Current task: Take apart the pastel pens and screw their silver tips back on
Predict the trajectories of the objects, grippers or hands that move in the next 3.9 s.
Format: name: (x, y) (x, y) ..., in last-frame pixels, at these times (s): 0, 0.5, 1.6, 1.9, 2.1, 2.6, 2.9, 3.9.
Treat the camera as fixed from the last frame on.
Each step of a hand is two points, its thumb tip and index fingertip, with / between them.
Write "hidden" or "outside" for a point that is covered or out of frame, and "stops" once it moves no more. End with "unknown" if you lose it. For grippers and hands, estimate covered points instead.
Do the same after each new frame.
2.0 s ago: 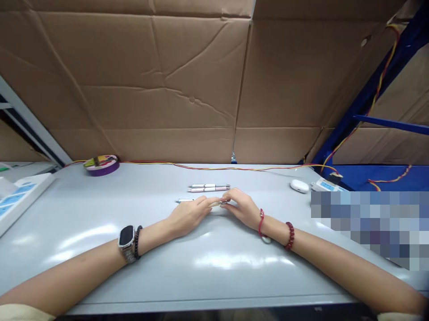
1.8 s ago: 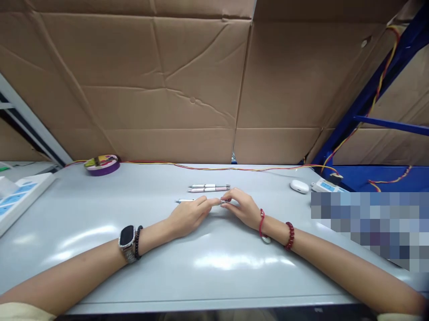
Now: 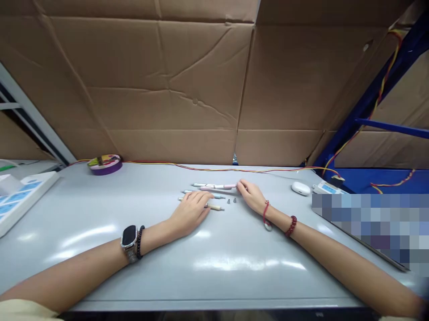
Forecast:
pastel pink pen: (219, 187) (219, 209) (211, 212) (210, 214) (212, 213) (211, 215) (209, 216) (208, 213)
left hand: (208, 207)/(215, 201) (213, 235)/(226, 236) (208, 214)/(206, 217) (206, 215)/(204, 219) (204, 216)/(205, 219) (204, 216)/(205, 220) (207, 216)/(207, 219) (209, 213)/(211, 213)
right hand: (235, 183)/(236, 189) (238, 192)/(242, 208) (220, 212)/(225, 218) (218, 218)/(222, 216) (219, 216)/(225, 221) (218, 216)/(221, 219) (216, 224)/(218, 215) (221, 212)/(222, 217)

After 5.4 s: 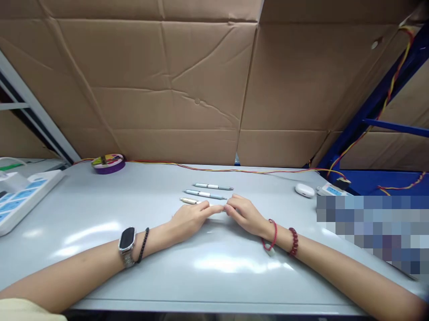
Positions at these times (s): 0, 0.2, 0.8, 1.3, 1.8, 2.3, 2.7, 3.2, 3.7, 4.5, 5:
pastel green pen: (213, 186) (213, 186) (213, 186) (213, 186) (213, 186) (213, 186) (217, 186) (228, 184) (222, 213) (199, 217) (199, 218)
pastel pink pen: (206, 212) (207, 212) (203, 212) (202, 212) (202, 212) (202, 212) (204, 209) (207, 201) stops
silver pen tip: hidden hidden (238, 189) (236, 193) (238, 199) stops
silver pen tip: (232, 188) (232, 188) (232, 188) (232, 188) (232, 188) (232, 188) hidden hidden hidden hidden (221, 218)
left hand: (204, 214)/(220, 210) (203, 214)/(220, 211) (203, 215)/(221, 212) (213, 217)/(216, 213) (207, 215)/(225, 210) (212, 213)/(216, 212) (213, 213)/(218, 212) (209, 215)/(218, 214) (211, 218)/(221, 216) (212, 216)/(209, 223) (212, 217)/(208, 224)
right hand: (226, 206)/(233, 218) (226, 207)/(229, 218) (239, 188)/(251, 202) (235, 192)/(244, 206) (240, 187)/(234, 183) (236, 192)/(229, 187) (236, 191)/(235, 192) (242, 181)/(242, 184) (234, 202)/(238, 215) (220, 218)/(229, 223) (220, 219)/(226, 220)

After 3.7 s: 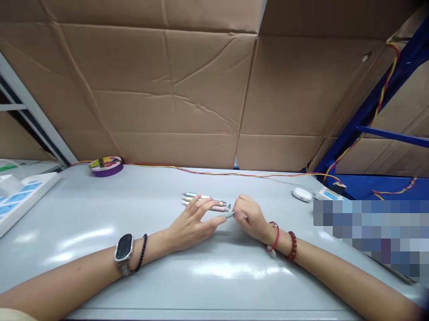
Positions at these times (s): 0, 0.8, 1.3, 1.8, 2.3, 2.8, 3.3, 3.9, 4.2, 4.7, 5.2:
pastel green pen: (223, 218) (199, 221) (199, 222) (198, 222) (198, 221) (197, 220) (193, 223) (194, 221) stops
silver pen tip: hidden hidden (220, 222) (220, 222) (220, 222) (220, 223) (220, 224) (239, 192) (236, 198) stops
left hand: (211, 222)/(221, 220) (211, 220)/(208, 227) (211, 221)/(207, 228) (211, 221)/(207, 229) (210, 218)/(208, 225) (213, 221)/(206, 225) (212, 225)/(201, 232) stops
right hand: (234, 206)/(237, 219) (220, 222)/(229, 227) (219, 223)/(225, 224) (221, 225)/(226, 225) (223, 222)/(226, 224) (222, 223)/(226, 225) (220, 225)/(224, 227) (239, 190)/(250, 200) (236, 197)/(247, 204) (234, 196)/(246, 204) (234, 194)/(244, 205)

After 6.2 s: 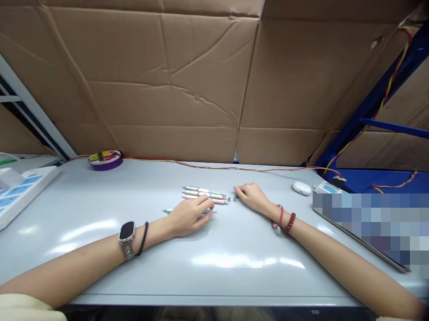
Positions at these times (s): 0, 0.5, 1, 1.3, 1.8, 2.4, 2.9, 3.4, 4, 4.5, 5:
pastel green pen: (190, 211) (194, 209) (198, 202) (200, 207) (204, 206) (204, 206) (204, 206) (203, 205) (203, 213) stops
silver pen tip: (235, 200) (235, 200) (235, 200) (235, 200) (235, 200) (231, 198) (233, 197) (235, 196) (233, 201) (231, 206) (229, 208)
left hand: (209, 213)/(210, 213) (212, 213)/(218, 208) (214, 207)/(218, 200) (208, 208)/(211, 204) (200, 202)/(203, 207) (201, 205)/(206, 206) (201, 204)/(206, 208) (202, 204)/(204, 203) (204, 209)/(195, 212) (204, 210)/(194, 215) (204, 210)/(194, 216)
right hand: (232, 188)/(241, 198) (233, 187)/(241, 197) (236, 185)/(236, 191) (237, 186)/(234, 189) (242, 193)/(234, 193) (239, 202)/(227, 198) (233, 202)/(229, 203) (238, 194)/(233, 193) (236, 199)/(235, 202) (234, 200)/(231, 203) (229, 209)/(227, 206)

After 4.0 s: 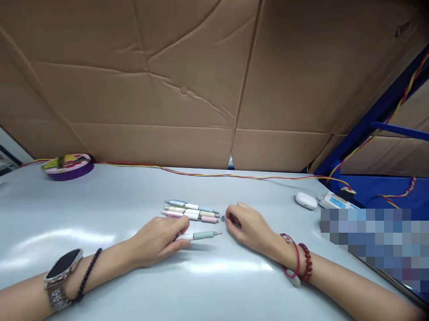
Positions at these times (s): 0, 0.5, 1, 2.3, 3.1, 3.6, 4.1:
silver pen tip: (227, 224) (225, 231) (222, 233) (218, 237) hidden hidden hidden
right hand: (231, 220)/(229, 223) (229, 225)/(225, 229) (222, 237)/(220, 234) (219, 241)/(216, 238) (214, 238)/(218, 243) stops

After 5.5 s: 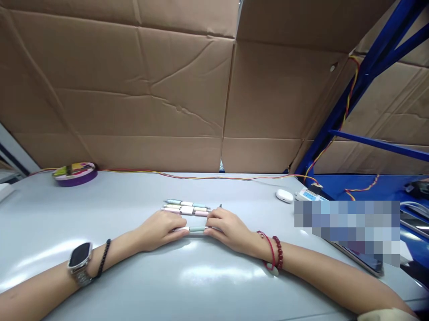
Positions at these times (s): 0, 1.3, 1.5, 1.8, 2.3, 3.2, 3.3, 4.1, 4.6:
left hand: (188, 229)/(174, 235) (170, 250)/(179, 238) (170, 249)/(179, 237) (170, 247)/(178, 238) (171, 248)/(173, 243) (174, 237)/(181, 232) (175, 235)/(181, 231) (172, 239)/(177, 235) (173, 238)/(177, 235)
right hand: (204, 232)/(207, 233) (206, 231)/(215, 235) (207, 231)/(216, 235) (205, 233)/(218, 237) (204, 236)/(216, 240) stops

